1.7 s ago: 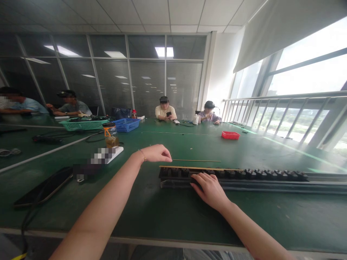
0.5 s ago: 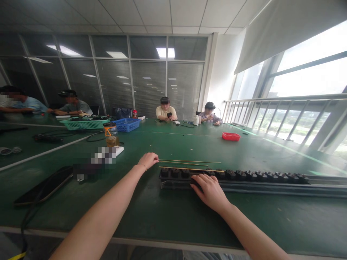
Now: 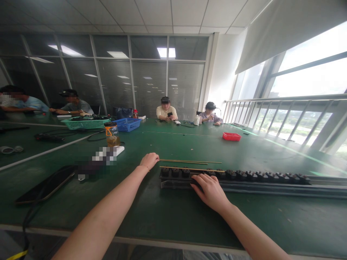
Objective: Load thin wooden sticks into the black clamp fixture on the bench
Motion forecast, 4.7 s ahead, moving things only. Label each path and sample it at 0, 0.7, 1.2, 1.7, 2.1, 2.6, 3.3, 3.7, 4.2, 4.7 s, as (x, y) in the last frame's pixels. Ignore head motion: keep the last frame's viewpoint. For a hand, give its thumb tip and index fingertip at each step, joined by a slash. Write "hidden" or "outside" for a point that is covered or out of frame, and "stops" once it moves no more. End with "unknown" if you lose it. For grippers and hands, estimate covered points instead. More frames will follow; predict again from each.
long black clamp fixture: (236, 181) (236, 181) (236, 181) (236, 181) (236, 181) (236, 181) (236, 181) (237, 182) (259, 185) (290, 189)
thin wooden stick: (192, 169) (192, 169) (183, 149) (182, 162) (182, 161) hidden hidden hidden hidden hidden
left hand: (159, 159)/(158, 162) (172, 161)/(171, 161) (165, 153)/(165, 154) (159, 161)/(159, 162) (159, 159)/(159, 160) (152, 161)/(149, 157) (154, 161)/(155, 157) (156, 159)/(158, 161) stops
right hand: (194, 184)/(192, 179) (195, 184)/(193, 179) (195, 184)/(192, 179) (194, 185)/(192, 179) (194, 184)/(192, 179) (195, 185)/(193, 179) (195, 185)/(193, 179) (191, 184)/(195, 181) (210, 185)/(213, 183) (255, 190)/(255, 186)

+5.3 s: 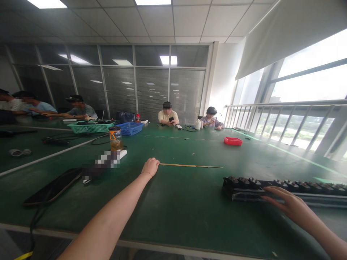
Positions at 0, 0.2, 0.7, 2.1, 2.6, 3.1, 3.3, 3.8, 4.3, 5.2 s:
bunch of thin wooden sticks: (188, 165) (188, 166) (186, 165) (186, 166) (186, 164) (189, 167) (191, 159) (259, 162) (273, 178) (273, 180)
left hand: (159, 163)/(160, 165) (158, 163)/(160, 165) (157, 164)/(159, 165) (157, 163)/(159, 165) (157, 163)/(159, 165) (152, 161)/(153, 162) (152, 161)/(153, 162) (153, 161)/(155, 163) stops
right hand: (266, 198)/(262, 190) (278, 200)/(277, 186) (296, 201)/(303, 197) (254, 182)/(255, 178) (174, 170)/(175, 165) (175, 172)/(176, 167) (184, 164)/(183, 159) (267, 166)/(248, 159) (284, 186)/(262, 176) (279, 190)/(260, 176)

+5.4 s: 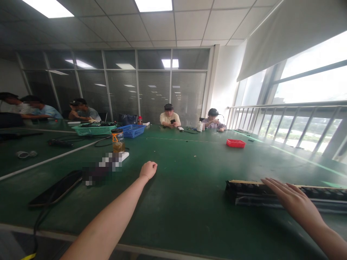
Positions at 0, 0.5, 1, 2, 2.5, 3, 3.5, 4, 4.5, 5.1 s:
right hand: (283, 196)/(263, 180) (285, 196)/(265, 179) (287, 196)/(269, 180) (291, 196)/(272, 181) (293, 197)/(270, 180) (295, 197)/(271, 180) (289, 195)/(268, 180) (288, 196)/(268, 180) (288, 196)/(270, 179) (290, 205)/(283, 186)

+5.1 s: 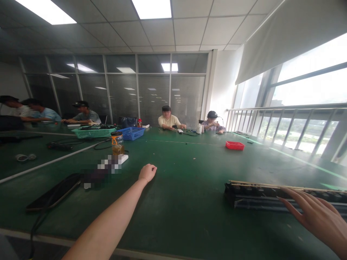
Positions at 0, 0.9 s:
right hand: (285, 207)/(279, 188) (259, 201)/(261, 198)

